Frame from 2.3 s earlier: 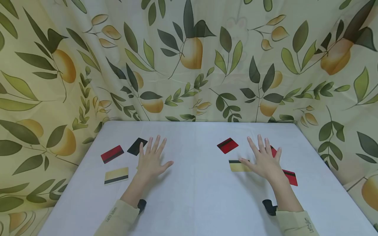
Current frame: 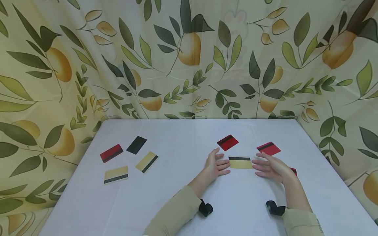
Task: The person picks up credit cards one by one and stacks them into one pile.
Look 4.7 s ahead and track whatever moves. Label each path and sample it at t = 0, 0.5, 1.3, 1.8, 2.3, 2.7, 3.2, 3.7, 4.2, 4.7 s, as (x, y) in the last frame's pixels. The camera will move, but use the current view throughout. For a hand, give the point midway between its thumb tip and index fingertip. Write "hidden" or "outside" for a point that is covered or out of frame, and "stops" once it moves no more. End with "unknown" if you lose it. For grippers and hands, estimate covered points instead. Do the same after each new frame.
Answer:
gold card with black stripe: (241, 163) (241, 162) (241, 161) (241, 163) (241, 165) (239, 163) (234, 157) (222, 154) (209, 158) (203, 161)
left hand: (229, 151) (229, 152) (231, 153) (230, 153) (233, 155) (235, 158) (231, 154) (219, 152) (207, 157) (200, 160)
right hand: (265, 153) (266, 154) (266, 153) (265, 155) (262, 159) (256, 160) (252, 155) (241, 152) (228, 157) (221, 160)

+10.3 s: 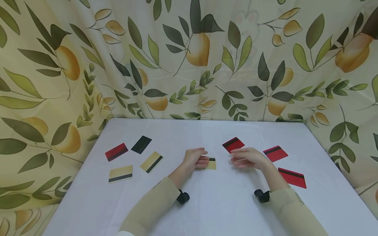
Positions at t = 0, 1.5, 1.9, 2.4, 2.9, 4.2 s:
left hand: (213, 151) (227, 146) stops
right hand: (239, 153) (256, 134) (257, 133) (256, 134) stops

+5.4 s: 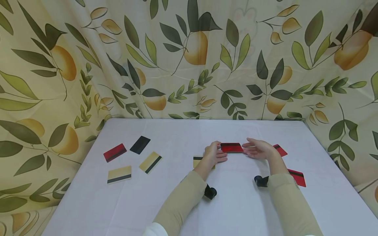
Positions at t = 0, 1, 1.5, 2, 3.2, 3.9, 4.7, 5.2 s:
red card with black stripe: (232, 147) (229, 146) (223, 145) (217, 147) (205, 159) stops
left hand: (228, 144) (227, 145) (221, 145) (215, 147) (203, 159) stops
right hand: (251, 142) (247, 144) (242, 145) (236, 147) (223, 159) (221, 161) stops

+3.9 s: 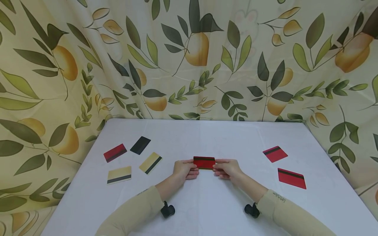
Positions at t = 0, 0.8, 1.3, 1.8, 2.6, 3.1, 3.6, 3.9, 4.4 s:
left hand: (202, 162) (202, 162) (202, 162) (202, 163) (201, 163) (203, 160) (222, 160) (232, 159) (249, 164)
right hand: (221, 162) (220, 164) (220, 164) (220, 164) (221, 164) (231, 160) (252, 161) (266, 164) (294, 171)

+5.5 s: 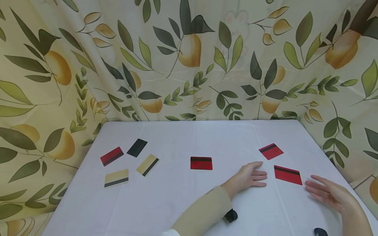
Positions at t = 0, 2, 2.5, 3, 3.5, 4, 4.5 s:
red card with black stripe: (288, 174) (284, 174) (283, 175) (283, 175) (282, 176) (277, 169) (265, 162)
left hand: (269, 163) (276, 163) (275, 163) (274, 164) (275, 167) (272, 165) (262, 160)
right hand: (320, 175) (314, 173) (311, 174) unknown

